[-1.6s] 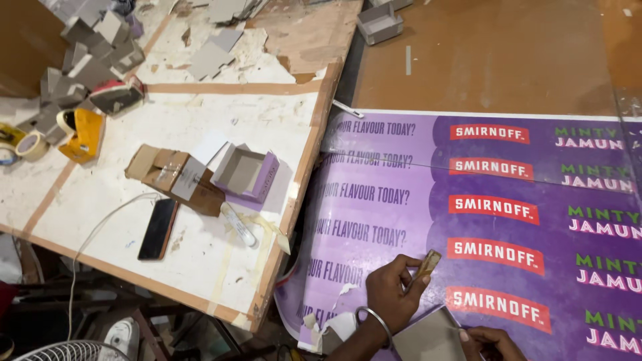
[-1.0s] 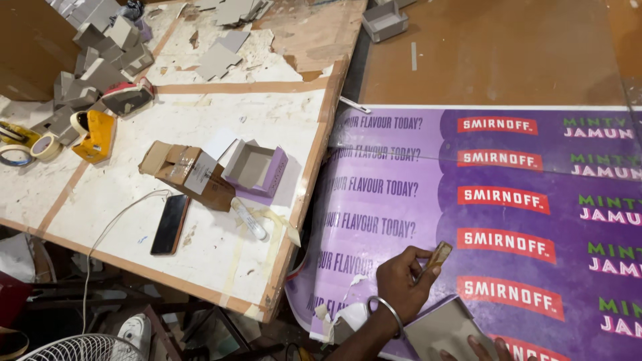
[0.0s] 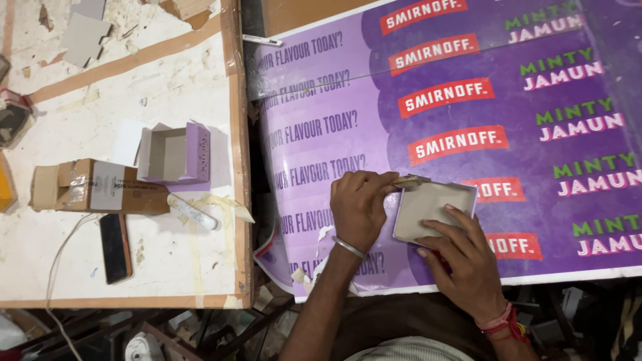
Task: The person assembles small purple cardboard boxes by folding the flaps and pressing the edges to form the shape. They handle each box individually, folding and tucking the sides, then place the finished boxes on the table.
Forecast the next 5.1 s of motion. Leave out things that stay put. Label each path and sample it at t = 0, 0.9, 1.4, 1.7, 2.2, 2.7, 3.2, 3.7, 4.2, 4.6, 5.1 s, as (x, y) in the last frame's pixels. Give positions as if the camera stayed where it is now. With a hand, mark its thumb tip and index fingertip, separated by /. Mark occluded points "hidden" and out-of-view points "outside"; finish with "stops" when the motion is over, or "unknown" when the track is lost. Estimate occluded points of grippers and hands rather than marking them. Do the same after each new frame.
small purple cardboard box: (433, 213) (413, 224) (401, 201) (398, 195) (396, 204) (418, 209) (405, 229) (405, 230) (403, 230) stops
small tape-wrapped cutter tool: (406, 182) (387, 197) (377, 205) (394, 221) (395, 220) (397, 219) (404, 244) (411, 268) (395, 251) (382, 237) (375, 222)
left hand: (387, 187)/(394, 177) (411, 257)/(413, 252) (376, 216)/(383, 202) (387, 226)/(394, 218) (391, 232)/(400, 221) (392, 230)/(386, 217) (412, 264)/(410, 263) (402, 288)/(410, 269) (416, 275)/(417, 258) (385, 241)/(388, 227) (369, 230)/(379, 216)
right hand: (425, 251)/(423, 242) (432, 256)/(422, 246) (418, 230)/(409, 221) (412, 225)/(408, 214) (407, 237)/(418, 210) (434, 213)/(443, 187) (394, 243)/(396, 205) (395, 243)/(399, 209) (393, 241)/(395, 210) (406, 248)/(404, 198) (404, 261)/(407, 224)

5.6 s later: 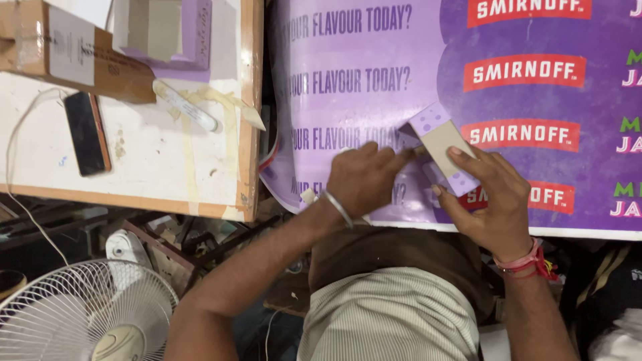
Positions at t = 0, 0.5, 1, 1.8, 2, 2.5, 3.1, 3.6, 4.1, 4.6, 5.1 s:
small purple cardboard box: (439, 152) (448, 141) (427, 119) (413, 113) (407, 106) (406, 97) (392, 208) (379, 1) outside stops
small purple cardboard box: hidden (572, 94) (572, 94) (572, 94) (572, 94) (572, 94) (572, 94) (572, 94) (556, 98) (479, 139) (469, 144)
small tape-wrapped cutter tool: (413, 153) (420, 160) (421, 162) (384, 119) (376, 109) (355, 109) (329, 110) (336, 109) (342, 110) (343, 109) (371, 110)
left hand: (392, 165)/(411, 151) (405, 168)/(417, 153) (416, 172)/(422, 146) (368, 114)/(369, 110) (382, 120)/(381, 102) (369, 110)/(373, 85) (334, 122)/(316, 97) (340, 127)/(325, 98) (345, 125)/(332, 101) (350, 125)/(347, 109) (383, 134)/(386, 122)
right hand: (438, 187)/(454, 148) (451, 175)/(486, 130) (419, 123)/(418, 75) (385, 102)/(372, 67) (372, 92)/(364, 59) (377, 91)/(375, 60) (394, 198)/(365, 158) (479, 40)/outside (534, 54)/(566, 10) (462, 97)/(462, 70) (447, 120)/(448, 79)

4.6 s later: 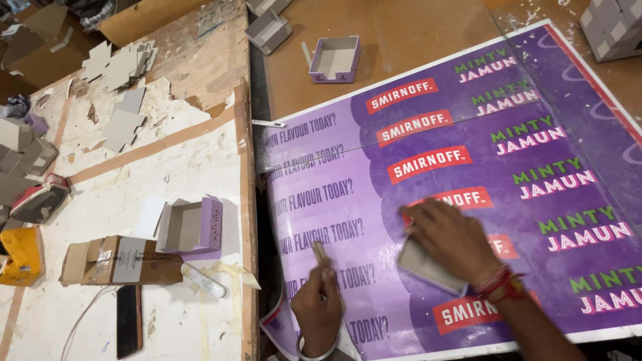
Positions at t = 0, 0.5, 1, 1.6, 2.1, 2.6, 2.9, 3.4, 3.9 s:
small purple cardboard box: (433, 263) (420, 271) (443, 279) (431, 269) (433, 272) (435, 273) (436, 278) (430, 271) (415, 266)
small tape-wrapped cutter tool: (322, 259) (342, 256) (383, 259) (378, 259) (380, 263) (381, 264) (382, 264) (380, 262) (372, 258)
left hand: (331, 271)/(325, 258) (357, 273)/(357, 263) (389, 287)/(401, 260) (386, 286)/(392, 260) (388, 294)/(393, 265) (389, 294)/(395, 266) (390, 296)/(394, 269) (389, 292)/(389, 264) (382, 284)/(389, 269)
right hand: (409, 231)/(403, 211) (399, 254)/(390, 223) (487, 293)/(497, 262) (468, 277)/(478, 239) (462, 281)/(476, 280) (462, 280)/(488, 277) (464, 279)/(486, 283) (455, 264)/(480, 278) (440, 311)/(451, 260)

